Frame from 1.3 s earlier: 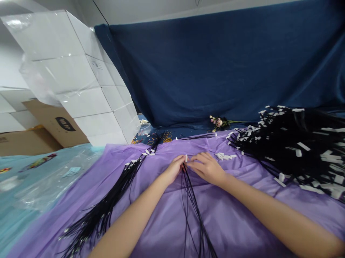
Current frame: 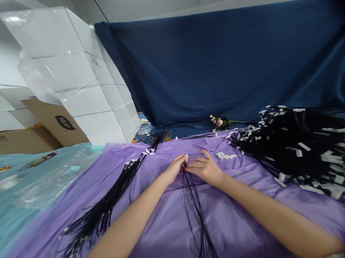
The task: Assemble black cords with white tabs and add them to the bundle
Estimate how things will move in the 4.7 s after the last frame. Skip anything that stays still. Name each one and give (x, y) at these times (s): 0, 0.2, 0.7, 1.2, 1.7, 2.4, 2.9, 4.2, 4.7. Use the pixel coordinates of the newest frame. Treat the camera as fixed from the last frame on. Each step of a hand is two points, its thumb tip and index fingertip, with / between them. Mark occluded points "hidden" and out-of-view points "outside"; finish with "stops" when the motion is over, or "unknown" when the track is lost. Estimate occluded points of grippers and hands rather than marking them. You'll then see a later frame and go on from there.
right hand: (190, 168)/(187, 170) (190, 168)/(187, 170) (191, 167)/(187, 167) (204, 144)/(203, 148) (206, 144)/(204, 143) (200, 154)/(199, 154) (200, 154)/(199, 155) (200, 158)/(197, 159) (200, 154)/(199, 156)

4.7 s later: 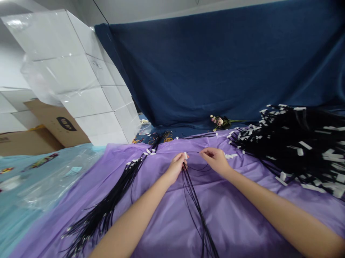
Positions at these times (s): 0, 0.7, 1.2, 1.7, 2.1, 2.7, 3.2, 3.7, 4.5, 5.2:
left hand: (186, 153)/(188, 158) (192, 157)/(192, 163) (191, 157)/(193, 161) (192, 158)/(192, 160) (192, 159)/(192, 162) (192, 161)/(192, 163) (192, 161)/(192, 163) (190, 157)/(189, 159) (185, 153)/(183, 157) (188, 155)/(185, 158)
right hand: (201, 153)/(200, 155) (198, 159)/(195, 158) (197, 159)/(194, 159) (197, 158)/(195, 158) (197, 158)/(196, 158) (197, 158)/(196, 160) (196, 158)/(195, 160) (194, 171)/(193, 170) (190, 169)/(185, 164) (187, 170)/(182, 167)

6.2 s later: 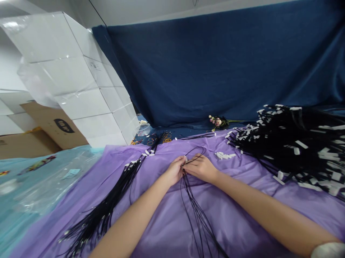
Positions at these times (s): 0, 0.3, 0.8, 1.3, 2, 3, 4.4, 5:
left hand: (189, 157)/(185, 160) (189, 158)/(186, 160) (189, 158)/(187, 160) (188, 158)/(188, 161) (185, 158)/(185, 161) stops
right hand: (185, 168)/(186, 169) (186, 167)/(188, 171) (187, 168)/(187, 171) (188, 167)/(185, 167) (188, 163)/(185, 164) (194, 165)/(192, 164) (201, 156)/(197, 156) (201, 157)/(196, 157)

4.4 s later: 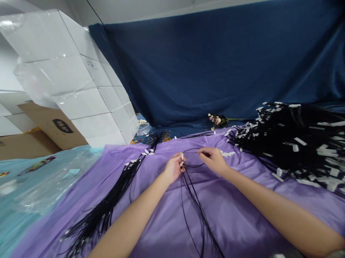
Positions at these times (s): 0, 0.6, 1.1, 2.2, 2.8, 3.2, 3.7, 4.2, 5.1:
left hand: (183, 155)/(183, 155) (184, 155)/(183, 155) (184, 154)/(183, 155) (184, 154)/(183, 156) (188, 157)/(187, 157) stops
right hand: (200, 154)/(196, 154) (200, 155)/(196, 155) (200, 155)/(196, 155) (199, 157)/(195, 156) (196, 158)/(193, 156) (195, 158)/(193, 157) (195, 158)/(193, 158) (195, 158)/(192, 158) (190, 170)/(187, 172)

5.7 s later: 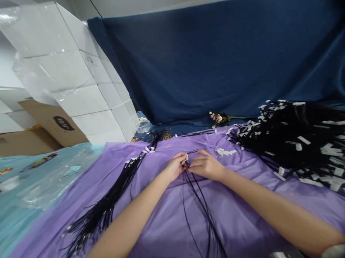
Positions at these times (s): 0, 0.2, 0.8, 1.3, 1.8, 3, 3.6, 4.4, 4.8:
right hand: (191, 168)/(191, 171) (192, 168)/(192, 171) (194, 165)/(193, 166) (207, 139)/(207, 141) (205, 140)/(202, 142) (208, 158)/(200, 155) (202, 159)/(201, 164) (200, 165)/(201, 174) (200, 165)/(201, 174)

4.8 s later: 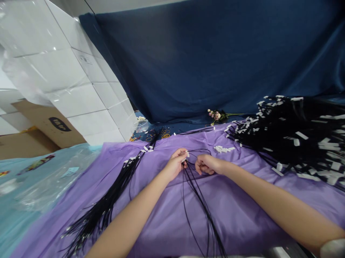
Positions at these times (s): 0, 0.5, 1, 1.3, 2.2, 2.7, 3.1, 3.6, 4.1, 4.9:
left hand: (189, 153)/(187, 152) (189, 153)/(187, 152) (188, 153)/(188, 153) (188, 153)/(188, 153) (189, 155)/(190, 154) (190, 154)/(189, 155) (191, 155)/(191, 155) (190, 155)/(191, 155) (192, 156)/(191, 155) (192, 157)/(192, 157)
right hand: (199, 163)/(199, 172) (199, 163)/(200, 173) (199, 163)/(200, 173) (198, 163)/(200, 173) (200, 165)/(203, 175) (193, 155)/(197, 168) (193, 156)/(198, 172) (194, 155)/(199, 170) (194, 155)/(198, 170) (191, 156)/(197, 167)

